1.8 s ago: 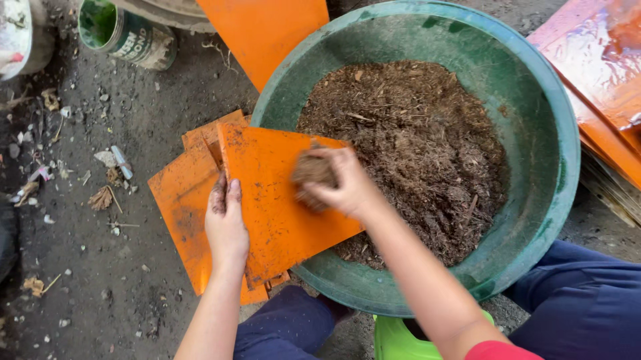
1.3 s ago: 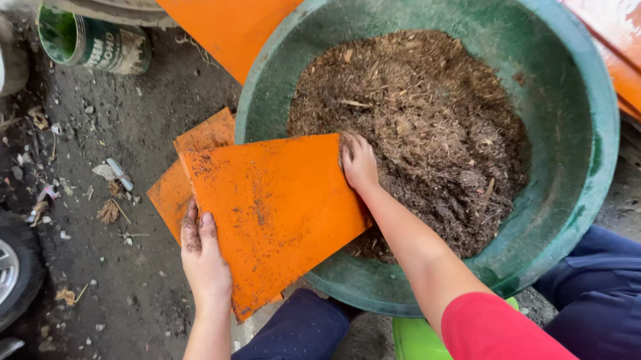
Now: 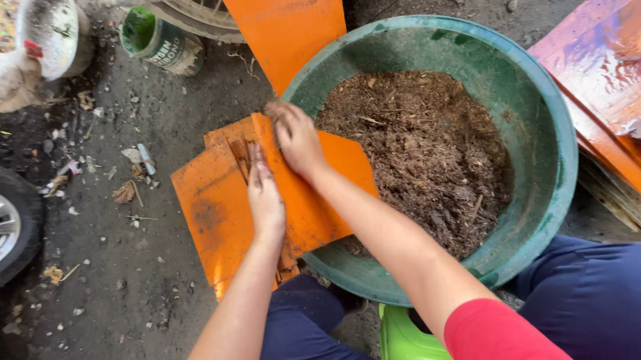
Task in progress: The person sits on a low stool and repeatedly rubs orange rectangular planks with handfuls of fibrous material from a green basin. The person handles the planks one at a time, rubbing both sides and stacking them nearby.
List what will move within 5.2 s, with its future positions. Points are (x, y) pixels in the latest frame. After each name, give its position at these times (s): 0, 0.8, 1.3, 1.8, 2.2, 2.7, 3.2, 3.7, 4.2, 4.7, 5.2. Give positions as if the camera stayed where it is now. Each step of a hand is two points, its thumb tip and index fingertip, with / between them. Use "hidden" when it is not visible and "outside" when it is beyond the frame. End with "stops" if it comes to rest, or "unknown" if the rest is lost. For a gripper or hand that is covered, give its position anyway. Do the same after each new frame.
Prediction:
orange rectangular plank: (316, 195) (318, 189) (311, 198) (322, 205) (312, 202) (323, 204) (296, 192) (321, 183) (338, 178) (322, 210) (341, 187)
handful of brown fibers: (274, 110) (373, 188) (354, 182) (402, 148) (386, 154) (412, 136) (351, 188) (365, 201) hidden hidden hidden
left hand: (261, 165)/(255, 147) (294, 179)/(285, 166) (283, 195)/(278, 177) (281, 235)/(265, 216) (265, 216)/(255, 198) (266, 206)/(261, 196) (247, 181)/(246, 178) (279, 176)/(275, 167) (290, 198)/(309, 185) (256, 198)/(244, 195) (287, 166)/(274, 150)
right hand: (279, 124)/(274, 109) (370, 189)/(374, 178) (352, 182)/(354, 170) (398, 151)/(400, 144) (385, 146)/(388, 142) (414, 124)/(409, 131) (354, 184)/(354, 181) (369, 200)/(370, 192) (417, 157)/(423, 135) (399, 180)/(396, 157) (425, 159)/(429, 149)

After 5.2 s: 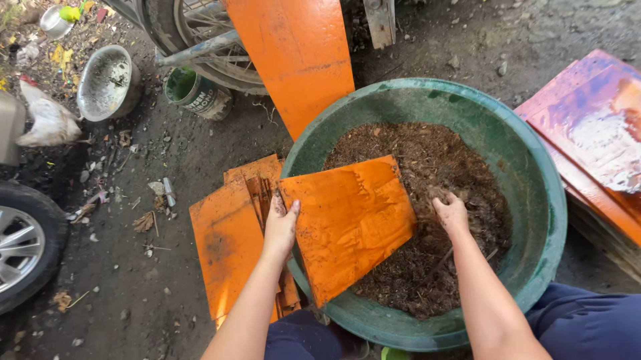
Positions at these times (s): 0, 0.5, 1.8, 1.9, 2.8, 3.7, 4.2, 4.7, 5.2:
orange rectangular plank: (346, 225) (350, 217) (344, 214) (344, 213) (344, 214) (326, 212) (328, 206) (340, 209) (347, 204)
handful of brown fibers: (440, 196) (333, 208) hidden hidden hidden hidden hidden hidden hidden
handful of brown fibers: hidden hidden hidden hidden (309, 150) (375, 213) (318, 234) (295, 148) (331, 234)
left hand: (296, 202)/(285, 187) (274, 187)/(292, 177) (295, 182)/(296, 179) (299, 181)/(299, 177) (284, 182)/(288, 174) (264, 185)/(267, 178) (261, 183)/(268, 178) (269, 183)/(282, 158) (273, 176)/(297, 151)
right hand: (428, 203)/(432, 194) (332, 221)/(336, 198) (435, 184)/(455, 170) (437, 202)/(455, 186) (314, 158)/(310, 141) (373, 208)/(364, 197) (321, 235)/(331, 205) (297, 159)/(298, 133) (335, 240)/(329, 208)

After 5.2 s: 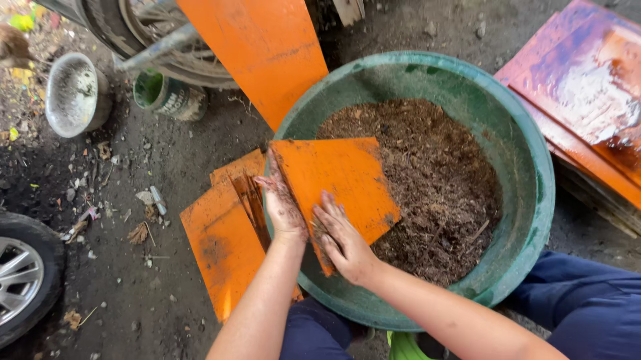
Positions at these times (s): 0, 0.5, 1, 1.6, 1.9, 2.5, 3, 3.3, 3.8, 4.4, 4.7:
orange rectangular plank: (334, 195) (351, 192) (351, 184) (332, 186) (313, 195) (315, 203) (320, 203) (317, 199) (307, 206) (327, 193) (326, 188)
handful of brown fibers: (320, 228) (302, 120) (328, 186) (357, 202) (342, 187) hidden hidden hidden hidden hidden hidden
handful of brown fibers: hidden hidden hidden hidden hidden hidden hidden (393, 168) (354, 147) (401, 191) (368, 194)
left hand: (253, 177)/(276, 147) (275, 156)/(306, 131) (262, 149)/(303, 138) (302, 194)/(282, 172) (277, 211)/(259, 191) (268, 224)/(249, 205) (276, 219)/(262, 203) (276, 216)/(261, 199) (274, 220)/(255, 200) (293, 205)/(278, 189) (291, 197)/(278, 179)
right hand: (325, 234)/(315, 202) (297, 126)/(308, 89) (320, 196)/(335, 155) (346, 204)/(359, 181) (344, 181)/(349, 163) (403, 183)/(398, 165) (427, 170)/(433, 140) (393, 170)/(400, 156) (361, 149)/(362, 137) (399, 192)/(405, 182) (361, 197)/(362, 189)

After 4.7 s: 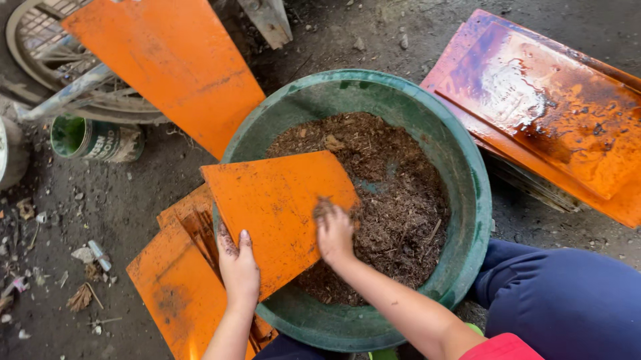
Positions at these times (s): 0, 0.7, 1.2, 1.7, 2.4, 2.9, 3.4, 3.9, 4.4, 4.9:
orange rectangular plank: (280, 215) (286, 214) (313, 189) (315, 194) (160, 277) (210, 317) (180, 309) stops
left hand: (244, 231)/(227, 215) (255, 229)/(242, 221) (311, 211)/(313, 206) (303, 193)/(303, 187) (151, 329)/(147, 308) (236, 333)/(238, 323) (125, 252)/(158, 228) (281, 231)/(265, 206) (279, 226)/(270, 202) (272, 229)/(262, 208)
right hand: (319, 216)/(320, 207) (356, 204)/(357, 189) (383, 195)/(377, 176) (430, 139)/(397, 153) (404, 147)/(391, 127) (403, 167)/(392, 146) (374, 195)/(347, 166) (583, 117)/(576, 113) (590, 172)/(605, 166) (578, 168)/(586, 180)

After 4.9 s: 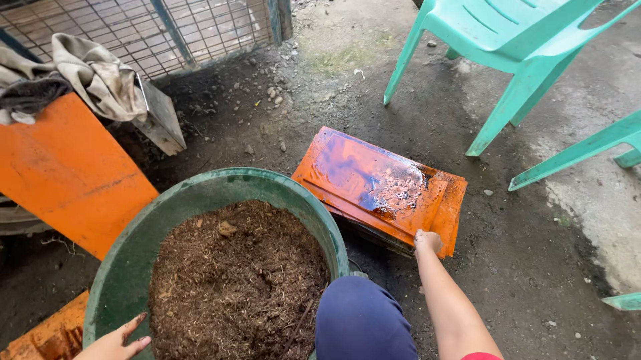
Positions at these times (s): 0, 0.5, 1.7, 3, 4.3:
orange rectangular plank: (371, 183) (362, 189) (348, 201) (340, 189) (158, 309)
left hand: (163, 329)/(155, 309) (159, 333)/(150, 313) (166, 335)/(155, 313) (185, 286)/(178, 270) (123, 356)/(110, 347)
right hand: (419, 225)/(427, 233) (422, 225)/(422, 233) (397, 248)/(396, 249) (476, 111)/(460, 107) (282, 293)/(287, 264)

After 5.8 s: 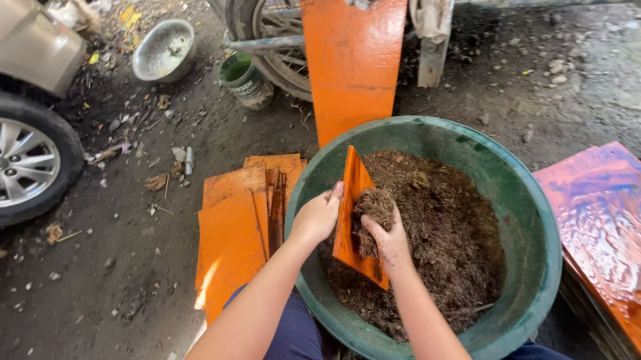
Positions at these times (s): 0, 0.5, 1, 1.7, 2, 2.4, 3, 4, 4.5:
orange rectangular plank: (356, 220) (344, 224) (346, 221) (355, 219) (352, 214) (342, 213) (352, 216) (343, 222) (349, 217)
handful of brown fibers: (373, 215) (380, 250) (338, 221) (365, 201) (355, 194) (361, 237) (332, 189) (358, 193) (382, 251)
left hand: (341, 188)/(333, 198) (325, 190)/(306, 177) (304, 184)/(311, 179) (329, 182)/(338, 173) (328, 180)/(339, 173) (291, 173)/(306, 164) (314, 181)/(324, 181) (323, 196)/(318, 179) (326, 196)/(322, 180)
right hand: (365, 219)/(384, 200) (384, 227)/(381, 220) (347, 212)/(363, 195) (380, 175)/(373, 172) (361, 187)/(360, 177) (360, 232)/(360, 224) (335, 191)/(338, 173) (364, 190)/(384, 175) (384, 244)/(386, 228)

